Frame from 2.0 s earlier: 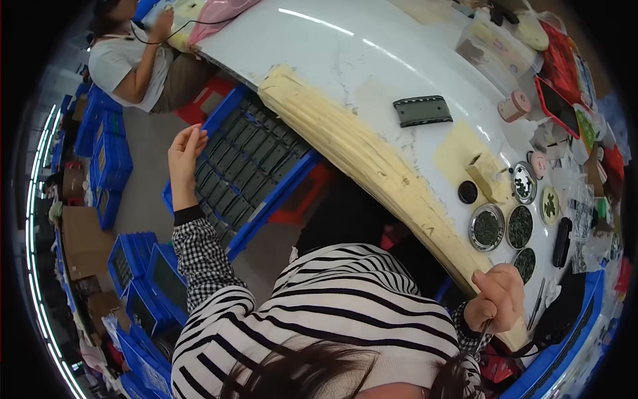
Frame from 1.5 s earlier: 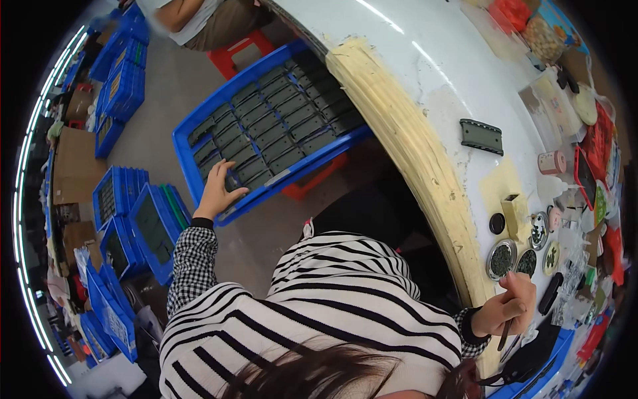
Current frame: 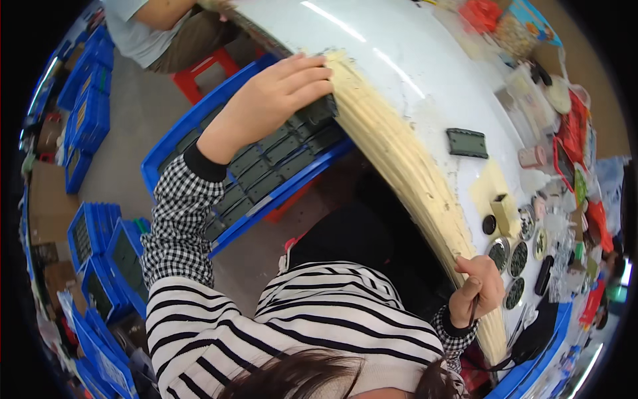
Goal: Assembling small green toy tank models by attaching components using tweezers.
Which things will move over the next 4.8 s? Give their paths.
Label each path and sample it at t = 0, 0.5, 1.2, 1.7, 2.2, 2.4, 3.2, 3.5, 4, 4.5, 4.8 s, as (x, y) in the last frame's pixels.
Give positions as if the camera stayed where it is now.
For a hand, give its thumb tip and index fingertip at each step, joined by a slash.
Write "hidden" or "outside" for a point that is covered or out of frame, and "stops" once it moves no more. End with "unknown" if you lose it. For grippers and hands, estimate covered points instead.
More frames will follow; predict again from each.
metal tweezers: (475, 304) (478, 312) (460, 300) (448, 310) (448, 311) (446, 305) (442, 286) (441, 284) (449, 289) hidden hidden
green toy tank hull: (315, 106) (444, 111) stops
bunch of green tank hulls: hidden hidden (203, 221) (203, 216) (196, 213) (199, 157) (445, 62) (462, 78) stops
left hand: (302, 93)/(328, 82) (433, 100)/(446, 114) (206, 243)/(198, 218) (211, 236)/(203, 212) (202, 230)/(191, 213) (208, 180)/(193, 156) (461, 85)/(450, 63) (485, 106)/(474, 73) (198, 214)/(186, 179) (188, 195)/(177, 154) (187, 192)/(178, 156)
right hand: (470, 272)/(461, 259) (474, 281)/(469, 274) (453, 282)/(433, 260) (433, 287)/(423, 270) (428, 283)/(422, 272) (423, 275)/(420, 270) (433, 248)/(447, 239) (438, 246)/(445, 238) (444, 246)/(446, 239) (420, 240)/(424, 235) (420, 235)/(424, 232)

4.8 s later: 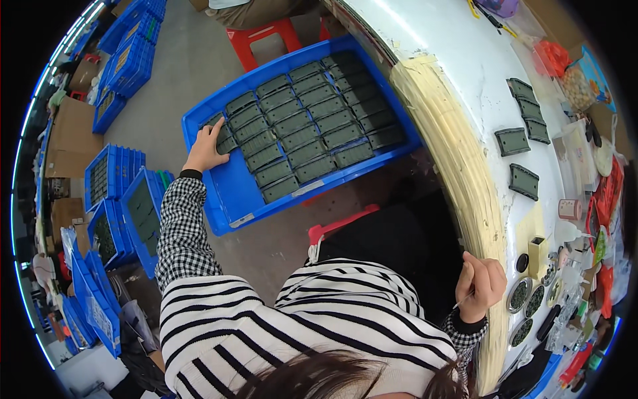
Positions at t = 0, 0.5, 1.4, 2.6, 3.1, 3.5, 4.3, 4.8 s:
bunch of green tank hulls: (528, 111) (528, 111) (528, 111) (561, 158) (529, 125) (521, 125) (530, 119) (530, 119)
bunch of green tank hulls: (221, 135) (215, 107) (546, 152) (541, 147) (528, 114) (521, 111) (533, 110) (533, 110)
left hand: (225, 158)/(223, 118) (220, 134)/(222, 85) (523, 133)/(564, 173) (526, 119)/(559, 180) (533, 120)/(553, 108) (539, 130)/(534, 106) (428, 24)/(417, 2) (267, 198)/(257, 154)
right hand: (465, 258)/(469, 255) (468, 260)/(471, 257) (469, 278)/(486, 270) (467, 281)/(480, 273) (469, 279)/(482, 271) (468, 277)/(485, 271) (477, 281)/(483, 274) (482, 274)/(489, 269)

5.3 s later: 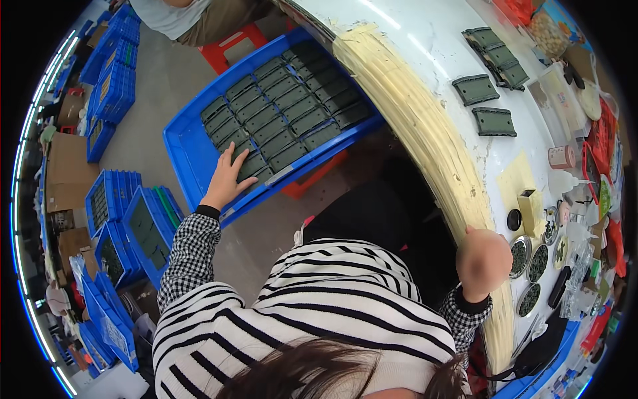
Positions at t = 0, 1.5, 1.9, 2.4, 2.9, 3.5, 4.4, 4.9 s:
metal tweezers: hidden hidden (465, 278) (462, 276) (460, 273) (455, 275) stops
bunch of green tank hulls: (239, 150) (236, 158) (234, 158) (238, 153) (235, 148) (253, 74) (528, 115) (536, 131)
left hand: (254, 180)/(246, 150) (243, 176)/(230, 156) (220, 148)/(219, 159) (226, 142)/(221, 152) (223, 141)/(228, 148) (230, 63)/(248, 63) (531, 103)/(512, 101) (552, 134)/(532, 125)
right hand: (468, 232)/(472, 228) (464, 233)/(471, 229) (463, 231)/(470, 228) (462, 232)/(469, 228) (457, 232)/(467, 227) (448, 235)/(463, 232) (445, 240)/(458, 233) (448, 234)/(463, 231)

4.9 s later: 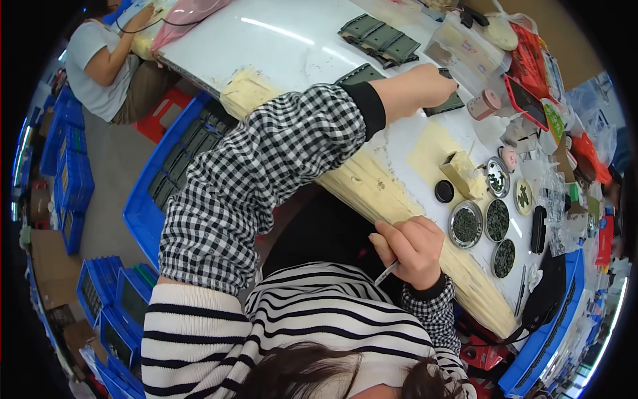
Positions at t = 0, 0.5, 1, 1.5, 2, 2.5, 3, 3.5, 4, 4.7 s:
metal tweezers: (389, 270) (402, 275) (396, 273) (391, 270) (385, 270) (389, 271) (389, 270) (390, 268) (382, 270) (375, 273)
bunch of green tank hulls: (203, 235) (203, 235) (196, 227) (196, 116) (439, 75) (434, 79) stops
bunch of green tank hulls: (165, 191) (165, 191) (165, 191) (165, 191) (165, 191) (167, 192) (169, 192) (167, 202) (278, 40) (378, 32)
left hand: (458, 88)/(437, 90) (193, 232)/(179, 207) (203, 244)/(188, 213) (209, 128)/(175, 92) (448, 102)/(449, 61) (240, 37)/(224, 22) (177, 210)/(161, 184) (175, 210)/(155, 193) (283, 62)/(268, 16) (407, 61)/(409, 46)

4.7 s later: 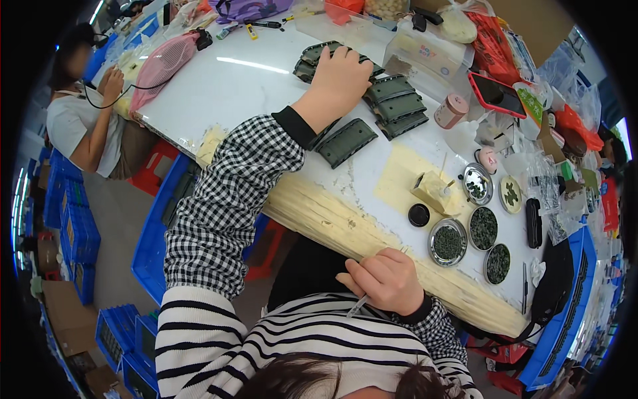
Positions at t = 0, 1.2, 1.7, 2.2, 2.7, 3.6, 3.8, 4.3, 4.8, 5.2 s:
metal tweezers: (360, 303) (437, 306) (480, 278) (483, 243) (482, 245) (463, 267) (459, 267) (460, 262) (459, 264) (473, 251)
green toy tank hull: hidden (399, 240) (364, 242) (373, 233) (382, 239) (405, 255) (403, 256) (402, 255) (401, 255) (378, 230)
left hand: (364, 83)/(361, 68) (403, 252)/(406, 215) (373, 247)/(381, 217) (383, 241)/(384, 205) (378, 230)/(388, 215) (396, 222)/(410, 244) (394, 223)/(411, 242) (395, 226)/(413, 241) (394, 228)/(413, 241) (381, 225)/(381, 185)
right hand: (345, 276)/(353, 265) (411, 284)/(421, 279) (480, 267)/(471, 250) (462, 231)/(461, 228) (463, 232)/(461, 228) (433, 257)/(429, 244) (430, 256)/(426, 245) (433, 251)/(425, 241) (432, 251)/(425, 241) (455, 233)/(444, 229)

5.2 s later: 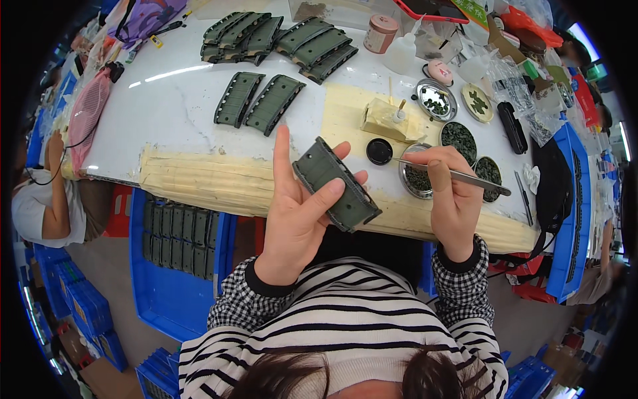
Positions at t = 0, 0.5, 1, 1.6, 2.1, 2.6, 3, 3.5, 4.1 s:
metal tweezers: (455, 175) (429, 167) (452, 202) (435, 213) (432, 212) (428, 222) (422, 239) (418, 251) (427, 258)
green toy tank hull: (336, 186) (314, 185) (309, 181) (319, 186) (319, 187) (319, 188) (318, 191) (319, 194) (326, 198)
left hand: (335, 179)/(323, 135) (308, 178)/(308, 140) (298, 169)/(305, 149) (312, 174)/(317, 154) (314, 175)/(322, 156) (312, 175)/(317, 156) (312, 177)/(318, 158) (311, 183)/(323, 158) (317, 185)/(329, 162)
right hand: (426, 160)/(412, 159) (401, 157)/(397, 153) (426, 189)/(412, 178) (397, 208)/(383, 194) (394, 208)/(383, 194) (387, 213)/(378, 199) (378, 234)/(374, 214) (378, 251)/(375, 228) (395, 246)/(382, 236)

